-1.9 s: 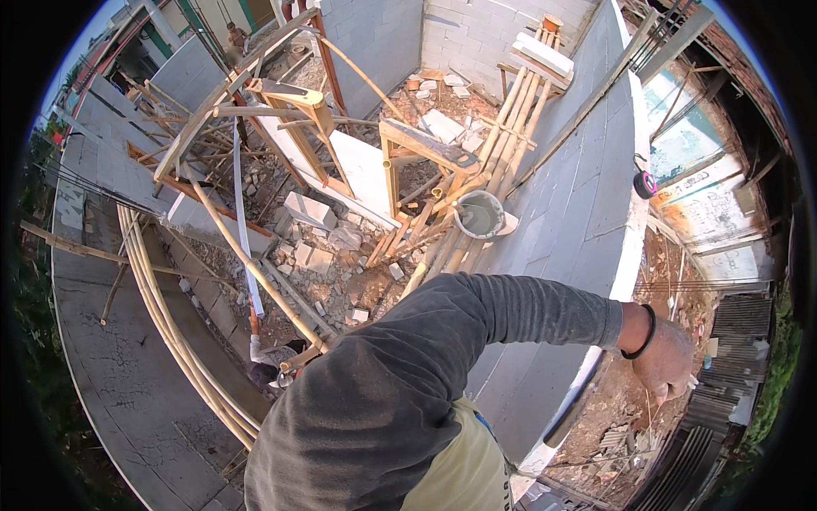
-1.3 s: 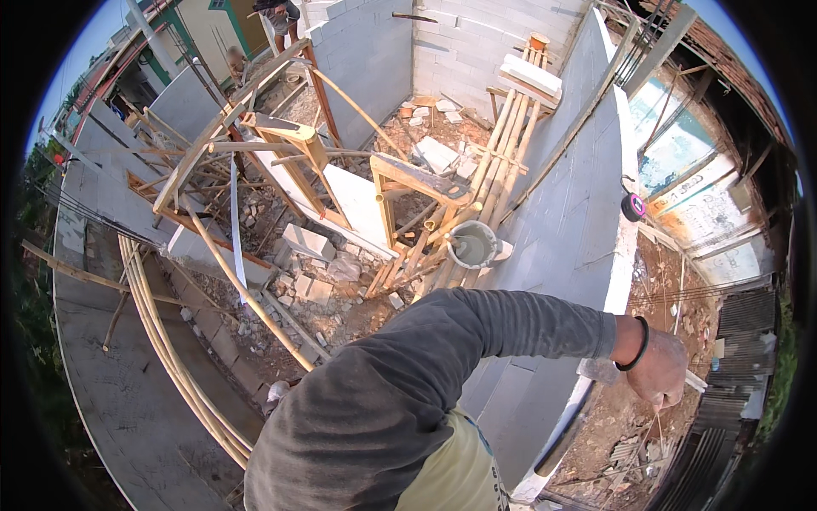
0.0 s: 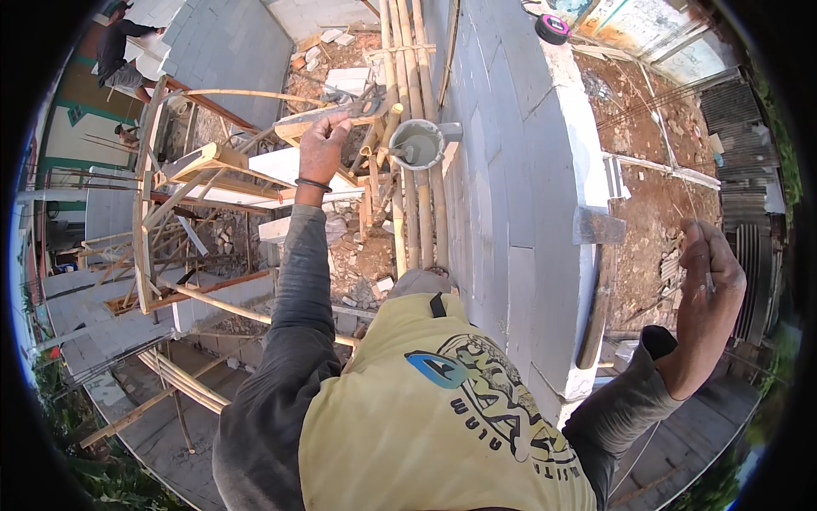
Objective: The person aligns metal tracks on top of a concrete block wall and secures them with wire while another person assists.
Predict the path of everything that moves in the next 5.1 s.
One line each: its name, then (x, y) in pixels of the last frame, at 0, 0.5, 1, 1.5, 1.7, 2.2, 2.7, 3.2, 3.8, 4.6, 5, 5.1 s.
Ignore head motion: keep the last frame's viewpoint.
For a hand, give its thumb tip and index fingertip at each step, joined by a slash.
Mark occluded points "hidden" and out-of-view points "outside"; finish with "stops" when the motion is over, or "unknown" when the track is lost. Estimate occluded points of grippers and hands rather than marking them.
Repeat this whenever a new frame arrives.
thin white string line: (692, 211) (674, 134) (669, 106) (658, 76) (643, 36) outside hidden hidden hidden outside (564, 19) (559, 33)
left hand: (351, 128)/(352, 123) (356, 280)/(357, 282) (358, 225)/(359, 227) (352, 232)/(353, 235) (356, 231)/(359, 234) (345, 175)/(348, 177) (324, 198)/(328, 199) (341, 199)/(344, 203) (334, 150)/(339, 150) (326, 23)/(327, 27) (317, 34)/(317, 37) (327, 30)/(327, 33)
right hand: (696, 232)/(692, 228) (685, 137)/(679, 144) (667, 93)/(666, 98) (640, 33)/(641, 37) (621, 4)/(624, 11) outside outside outside outside outside outside outside

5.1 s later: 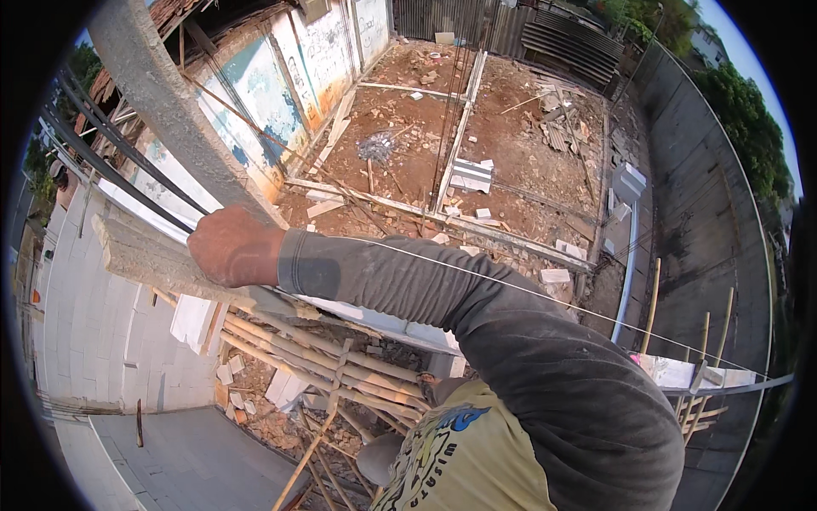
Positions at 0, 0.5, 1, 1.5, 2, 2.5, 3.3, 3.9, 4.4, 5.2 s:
thin white string line: (536, 293) (510, 287) (246, 236) (441, 314) (274, 251) (399, 231) (388, 253) (207, 182) (146, 194) (121, 201)
left hand: (347, 482)/(348, 482) (323, 477)/(324, 475) (183, 313)/(195, 304) (159, 219)/(174, 210) (154, 224)/(165, 219) (159, 210)/(169, 209) (118, 218)/(127, 213) (115, 204)/(122, 197) (108, 196)/(116, 192) (92, 203)/(99, 201)
right hand: (215, 259)/(219, 256) (203, 267)/(209, 261) (225, 238)/(225, 234) (229, 233)/(230, 227) (267, 391)/(235, 372) (333, 398)/(323, 393) (240, 357)/(239, 354) (179, 302)/(182, 302) (156, 260)/(157, 262) (123, 235)/(125, 237)

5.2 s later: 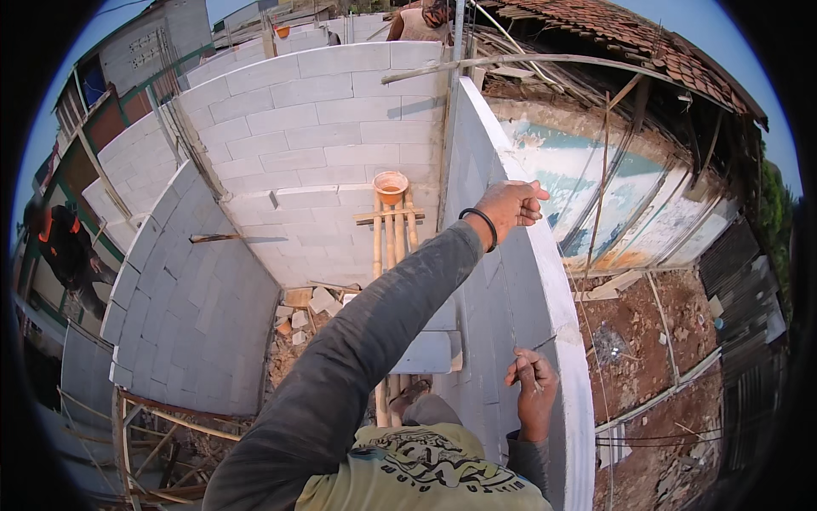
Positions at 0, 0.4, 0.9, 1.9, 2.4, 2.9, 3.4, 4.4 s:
thin white string line: (585, 313) (568, 289) (559, 254) (470, 130) (465, 101) (469, 105) (466, 103) (464, 94)
left hand: (536, 182)/(543, 196) (504, 140)/(511, 152) (484, 126)/(495, 137) (465, 91)/(475, 100) (456, 80)/(464, 88) (457, 77)/(463, 85) (457, 78)/(463, 86) (462, 74)/(468, 82)
right hand: (522, 360)/(516, 357) (541, 295)/(536, 292) (530, 266)/(526, 264) (479, 166)/(477, 169) (478, 145)/(480, 148) (481, 149)/(482, 151) (482, 157)/(482, 160) (447, 82)/(448, 84)

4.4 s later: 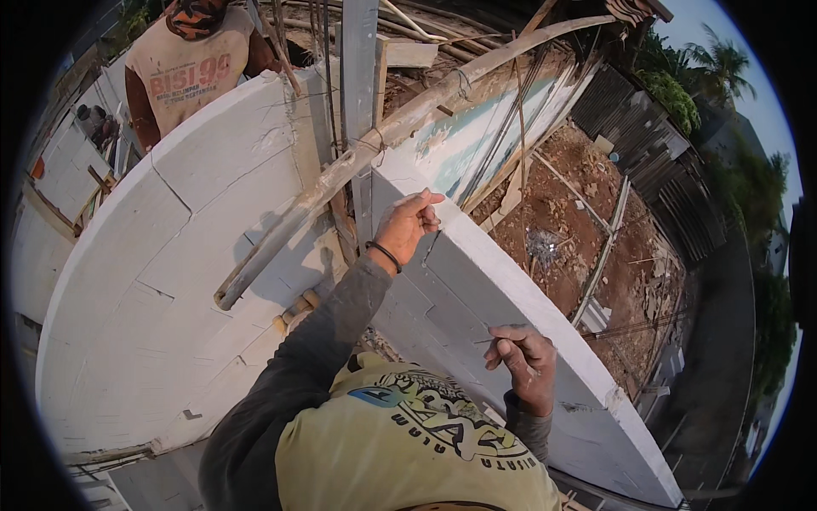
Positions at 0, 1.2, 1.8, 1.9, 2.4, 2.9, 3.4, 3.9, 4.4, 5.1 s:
thin white string line: (479, 275) (386, 175) (392, 166) (392, 163) (401, 164) (510, 297) (525, 313) (495, 271) (398, 175) (395, 174)
left hand: (422, 192)/(438, 199) (316, 131)/(320, 136) (340, 116)/(334, 115) (342, 114)/(335, 113) (342, 110)/(337, 108) (324, 106)/(332, 113) (307, 120)/(304, 111) (330, 117)/(331, 107) (327, 125)/(322, 119) (337, 116)/(330, 116)
right hand: (502, 346)/(495, 337) (423, 180)/(429, 190) (424, 180)/(431, 193) (428, 180)/(432, 189) (430, 185)/(431, 191) (415, 186)/(419, 192) (406, 191)/(408, 194) (408, 186)/(412, 191) (423, 180)/(422, 184) (417, 180)/(420, 186)

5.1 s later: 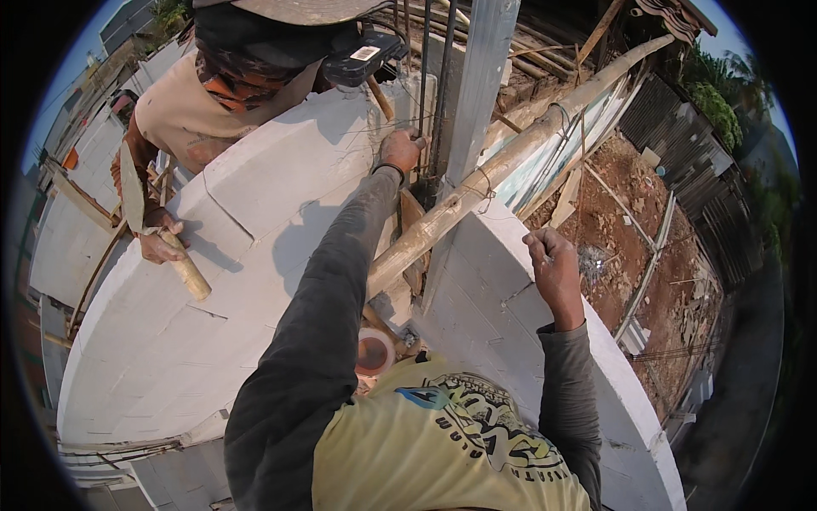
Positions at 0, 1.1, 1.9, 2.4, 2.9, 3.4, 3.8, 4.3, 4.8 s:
thin white string line: (498, 217) (503, 222) (496, 223) (496, 222) (494, 232) (478, 221) (476, 224) (472, 211) (494, 215)
left hand: (428, 139)/(418, 137) (417, 143)/(416, 147) (425, 173)/(428, 168) (417, 168)/(414, 165) (442, 180)/(441, 186) (424, 179)/(430, 184) (413, 176)/(419, 182) (411, 167)/(412, 169) (401, 200)/(407, 206)
right hand: (532, 237)/(532, 241) (535, 240)/(537, 246) (525, 240)/(526, 245) (518, 240)/(519, 244) (512, 246)/(513, 249) (511, 245)/(509, 248) (508, 239)/(506, 243) (512, 241)/(510, 243) (521, 228)/(518, 233)

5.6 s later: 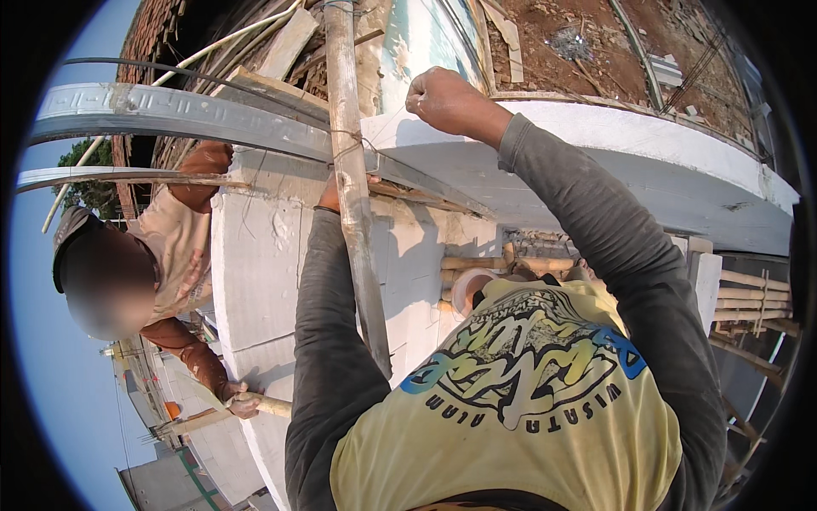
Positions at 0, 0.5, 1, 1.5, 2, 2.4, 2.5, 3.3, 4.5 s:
thin white string line: (387, 125) (389, 121) (370, 124) (376, 111) (370, 132) (385, 147) (388, 149) (385, 149) (391, 156)
left hand: (357, 164)/(360, 158) (356, 180)/(359, 175) (332, 143)/(328, 133) (350, 102)/(366, 97) (298, 156)/(313, 154) (380, 213)/(389, 208) (405, 186)/(414, 184) (356, 153)/(364, 158) (372, 167)/(372, 160)
right hand: (411, 103)/(418, 106) (414, 101)/(422, 103) (400, 101)/(408, 105) (395, 105)/(404, 109) (388, 100)/(400, 104) (376, 101)/(385, 101) (371, 102)/(382, 101) (396, 141)/(400, 142) (402, 150)/(410, 152)

